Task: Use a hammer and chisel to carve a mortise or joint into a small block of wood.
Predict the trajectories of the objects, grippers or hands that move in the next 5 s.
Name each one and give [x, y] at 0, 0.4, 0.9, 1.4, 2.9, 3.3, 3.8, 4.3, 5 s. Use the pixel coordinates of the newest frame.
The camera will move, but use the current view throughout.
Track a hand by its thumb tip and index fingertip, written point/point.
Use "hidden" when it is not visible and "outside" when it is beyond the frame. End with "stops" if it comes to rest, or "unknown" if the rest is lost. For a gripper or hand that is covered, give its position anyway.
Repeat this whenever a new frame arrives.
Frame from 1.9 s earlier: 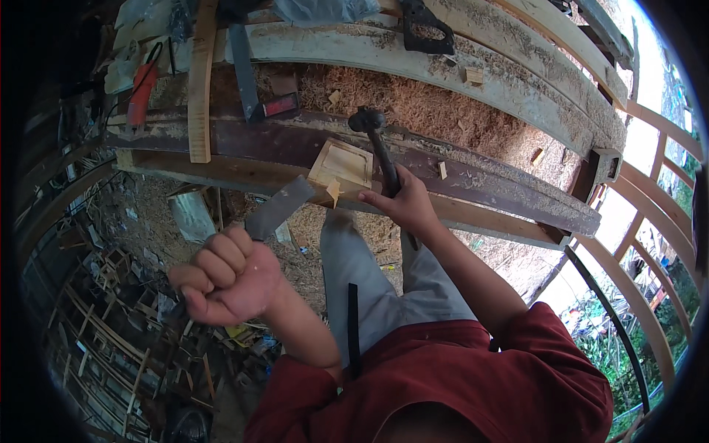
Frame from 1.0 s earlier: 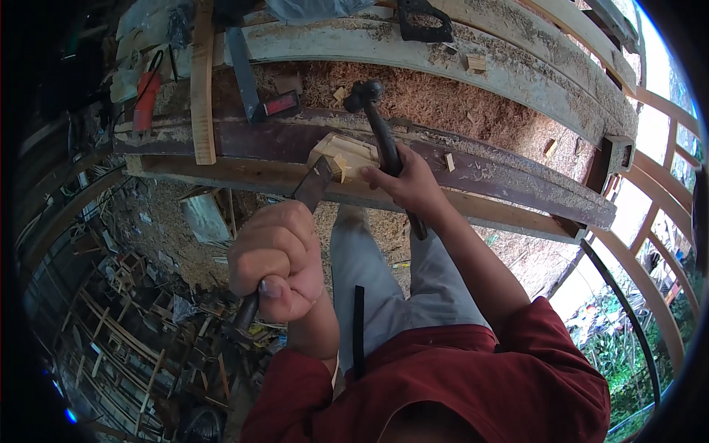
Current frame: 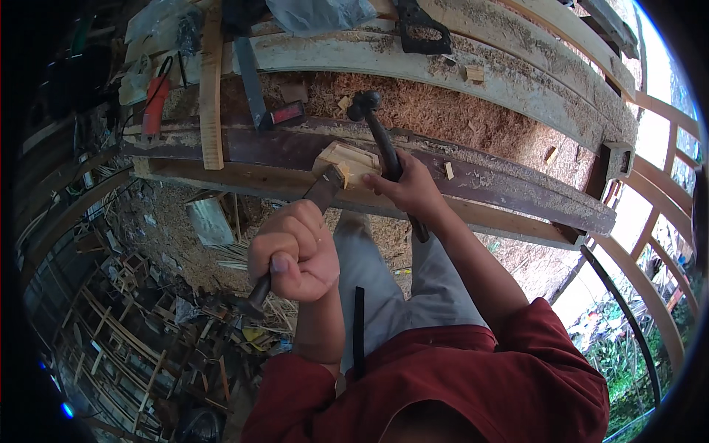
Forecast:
ball-peen hammer: [384, 146] [387, 144] [434, 240] [336, 415] [368, 401] [364, 374] [395, 147] [389, 145] [378, 174]
metal chisel: [305, 210] [309, 222] [297, 224] [301, 219] [312, 217] [293, 205] [298, 213] [242, 231] [274, 250]
small carved wooden block: [348, 163] [349, 161] [357, 183] [357, 183] [357, 183] [357, 183] [344, 162] [337, 167] [336, 180]
left hand: [283, 255]/[299, 251] [302, 250]/[311, 252] [311, 196]/[322, 208] [318, 191]/[320, 205] [329, 189]/[329, 201] [302, 184]/[306, 199] [288, 227]/[294, 232] [193, 286]/[215, 281] [256, 305]/[265, 298]
right hand: [365, 180]/[387, 176] [368, 177]/[392, 171] [453, 298]/[453, 286] [388, 427]/[421, 396] [403, 418]/[433, 383] [396, 403]/[420, 367] [364, 165]/[387, 173] [360, 171]/[380, 173] [351, 206]/[367, 194]

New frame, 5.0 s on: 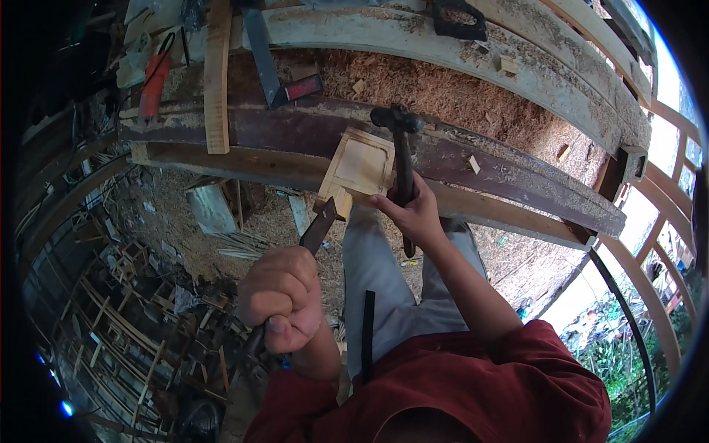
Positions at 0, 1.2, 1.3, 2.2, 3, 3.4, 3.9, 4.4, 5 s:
ball-peen hammer: [403, 164] [407, 140] [407, 137] [409, 137] [400, 125] [399, 132] stops
metal chisel: [299, 253] [335, 193] [331, 190] [325, 202] [262, 258] [312, 220] [325, 222] [332, 221] [320, 242]
small carved wooden block: [359, 168] [363, 145] [364, 140] [360, 157] [345, 150] [349, 153] stops
left hand: [280, 321]/[287, 309] [359, 192]/[347, 188] [359, 188]/[351, 185] [344, 180]/[341, 189] [172, 369]/[210, 327] [242, 305]/[281, 268] [283, 324]/[303, 279] [294, 320]/[309, 280] [284, 250]/[309, 250]
right hand: [373, 197]/[390, 184] [380, 167]/[403, 158] [379, 164]/[403, 157] [377, 169]/[407, 164] [362, 151]/[395, 147] [361, 161]/[393, 155] stops

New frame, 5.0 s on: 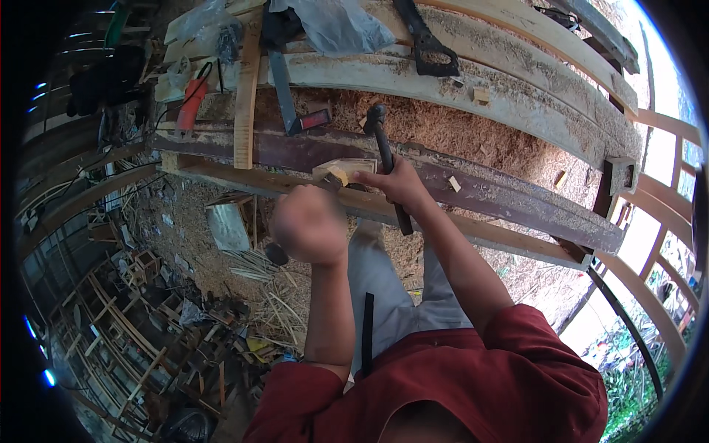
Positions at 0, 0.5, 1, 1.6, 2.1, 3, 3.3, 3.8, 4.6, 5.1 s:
ball-peen hammer: [385, 153] [384, 149] [438, 200] [316, 352] [333, 312] [332, 320] [331, 314] [348, 294] [352, 314] [397, 156]
metal chisel: [310, 210] [311, 208] [321, 213] [303, 219] [312, 215] [317, 208] [319, 213] [319, 198] [316, 185] [316, 195]
left hand: [285, 207]/[303, 220] [296, 207]/[309, 220] [314, 173]/[336, 196] [294, 177]/[316, 203] [305, 177]/[321, 202] [315, 170]/[332, 191] [318, 171]/[334, 193] [309, 169]/[330, 192] [288, 173]/[306, 198] [283, 201]/[303, 218]
right hand: [356, 176]/[383, 175] [357, 174]/[383, 171] [456, 235]/[450, 240] [370, 375]/[400, 339] [375, 351]/[405, 323] [366, 353]/[396, 330] [364, 348]/[397, 325] [370, 342]/[399, 323] [380, 343]/[407, 321] [369, 170]/[387, 174]

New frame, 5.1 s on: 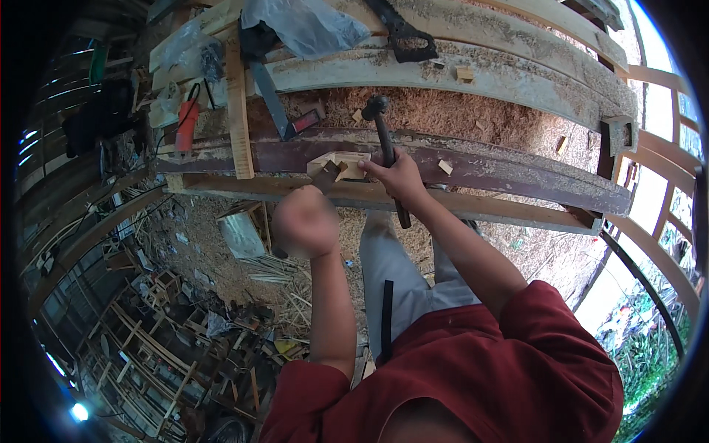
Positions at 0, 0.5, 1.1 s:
ball-peen hammer: [387, 146] [380, 151] [375, 135]
metal chisel: [310, 197] [271, 171] [289, 153]
left hand: [280, 207]/[301, 219] [223, 196]/[255, 199] [294, 145]/[303, 156]
right hand: [361, 164]/[380, 165] [352, 171]/[376, 169] [349, 166]/[366, 155]

